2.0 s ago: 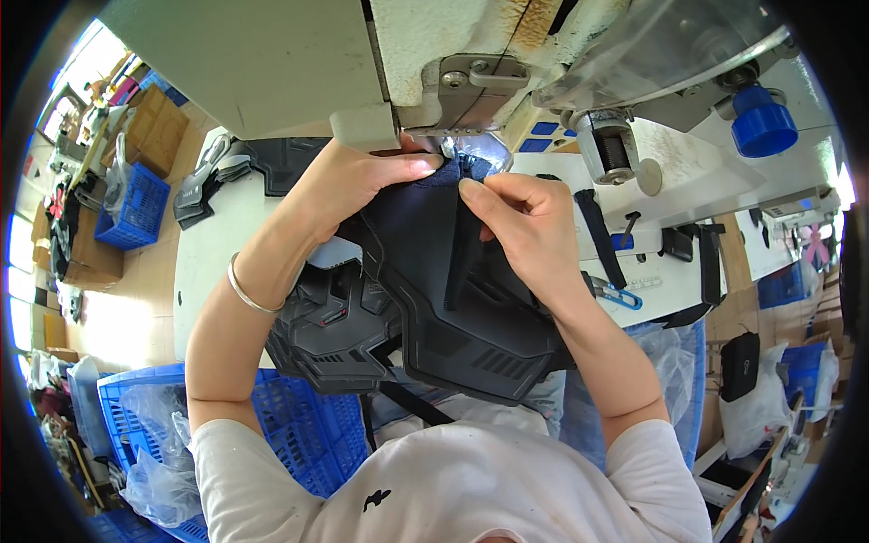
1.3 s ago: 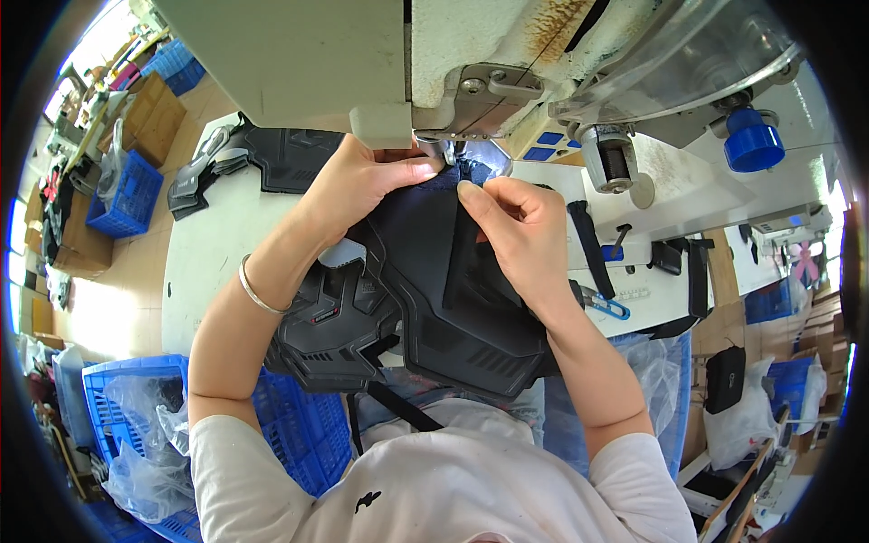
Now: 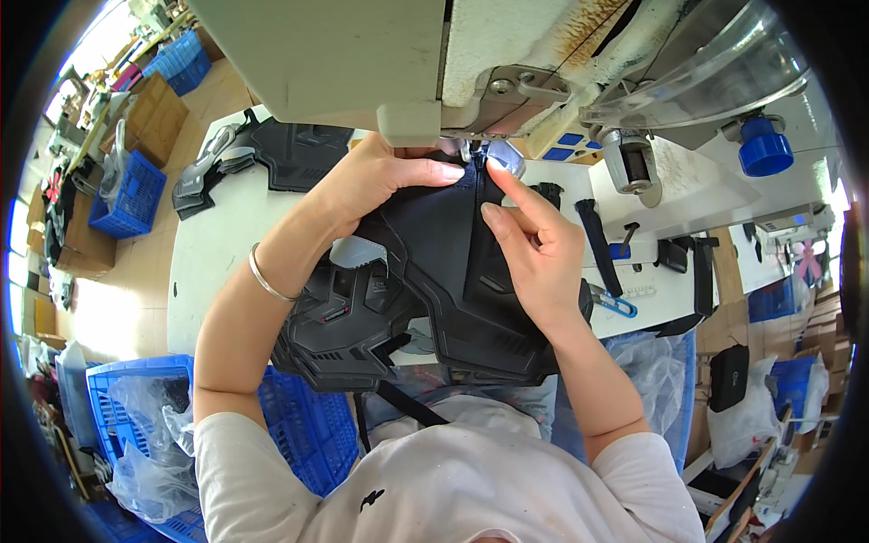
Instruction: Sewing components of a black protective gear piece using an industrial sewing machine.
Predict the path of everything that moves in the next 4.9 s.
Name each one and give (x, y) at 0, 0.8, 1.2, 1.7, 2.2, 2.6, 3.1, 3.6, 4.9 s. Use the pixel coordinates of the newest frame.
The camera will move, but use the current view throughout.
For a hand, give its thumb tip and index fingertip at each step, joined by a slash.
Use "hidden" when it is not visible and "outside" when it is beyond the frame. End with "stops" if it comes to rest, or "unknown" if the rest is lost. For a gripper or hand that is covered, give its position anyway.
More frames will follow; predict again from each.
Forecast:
black molded gear panel with zipper: (452, 252) (454, 240) (450, 234) (459, 244) (469, 248) (474, 248) (473, 252) (474, 250) (476, 220)
left hand: (453, 173)/(453, 162) (446, 156)/(452, 152) (440, 159)/(434, 142) (423, 232)/(458, 186) (439, 229)/(458, 192) (450, 236)/(462, 216) (449, 238)/(461, 222) (448, 233)/(458, 224) (449, 206)/(457, 198)
right hand: (485, 214)/(495, 169) (487, 194)/(489, 149) (506, 186)/(518, 148) (513, 279)/(502, 282) (573, 257)/(522, 202) (542, 284)/(506, 245) (546, 294)/(514, 249) (547, 293)/(512, 249) (510, 274)/(482, 230)

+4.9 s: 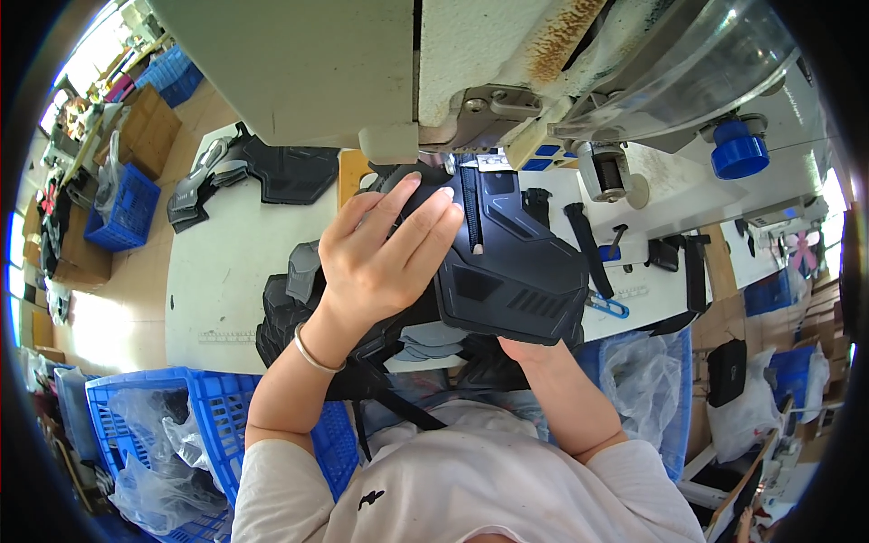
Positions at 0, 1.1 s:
right hand: (499, 285)/(471, 243) (526, 382)/(510, 367)

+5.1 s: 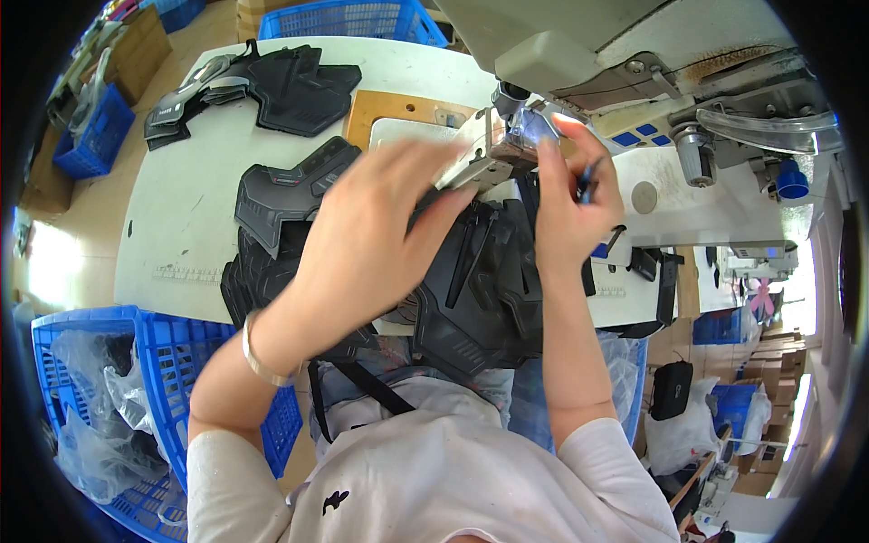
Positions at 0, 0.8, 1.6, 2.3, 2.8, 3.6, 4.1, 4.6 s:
blue-handled thread snips: (587, 179) (558, 200) (566, 363) (581, 410) (603, 360) (589, 338) (577, 280) (641, 250)
left hand: (442, 195)/(457, 154) (496, 99)/(477, 92) (457, 345)/(465, 334) (585, 151)/(631, 127) (582, 214)/(599, 204) (509, 331)/(529, 318) (486, 196)/(503, 184) (451, 171)/(482, 158)
right hand: (532, 143)/(557, 129) (531, 148)/(548, 142) (540, 376)/(541, 370) (577, 416)/(580, 420) (586, 352)/(583, 349) (542, 327)/(533, 330) (523, 254)/(453, 253) (562, 209)/(523, 213)

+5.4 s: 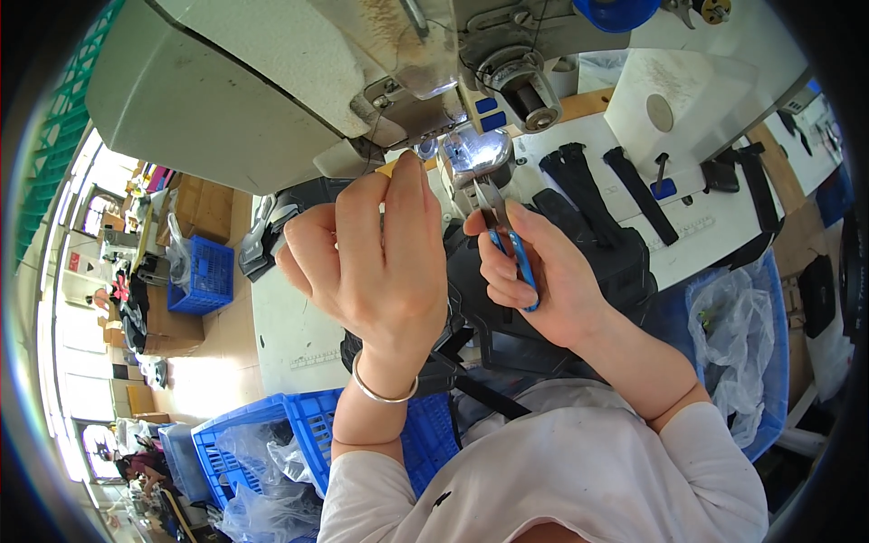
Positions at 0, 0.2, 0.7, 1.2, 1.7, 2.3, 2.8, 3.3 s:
blue-handled thread snips: (505, 239) (504, 236) (489, 195) (483, 175) (522, 183) (544, 182) (560, 159) (491, 157)
left hand: (410, 194)/(403, 166) (405, 198)/(397, 169) (408, 179)/(405, 148) (415, 151)/(401, 145) (454, 192)/(449, 167) (427, 158)/(420, 147) (432, 154)/(425, 143) (434, 153)/(424, 146)
right hand: (513, 204)/(467, 233) (516, 201)/(468, 230) (459, 149)/(416, 155) (434, 145)/(426, 164) (482, 162)/(460, 170) (501, 158)/(480, 165) (513, 132)/(490, 138) (460, 146)/(468, 125)

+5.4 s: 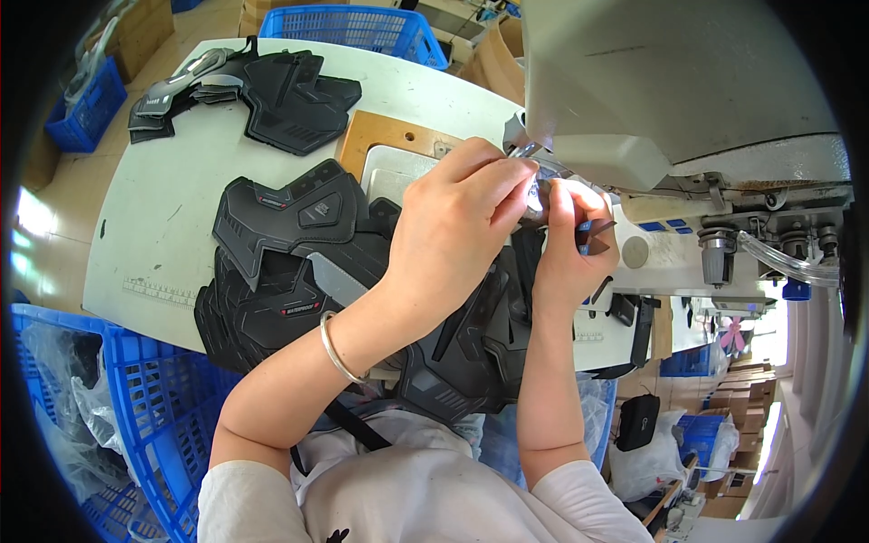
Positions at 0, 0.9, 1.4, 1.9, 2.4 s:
blue-handled thread snips: (591, 233) (587, 288) (634, 329) hidden hidden
left hand: (520, 189)/(523, 170) (477, 160)/(498, 120) (501, 201)/(483, 194) (483, 205)/(474, 207) (490, 203)/(482, 212)
right hand: (556, 192)/(553, 187) (600, 264)/(587, 256) (611, 301)/(603, 293) (786, 275)/(780, 277) (748, 298)/(739, 289)

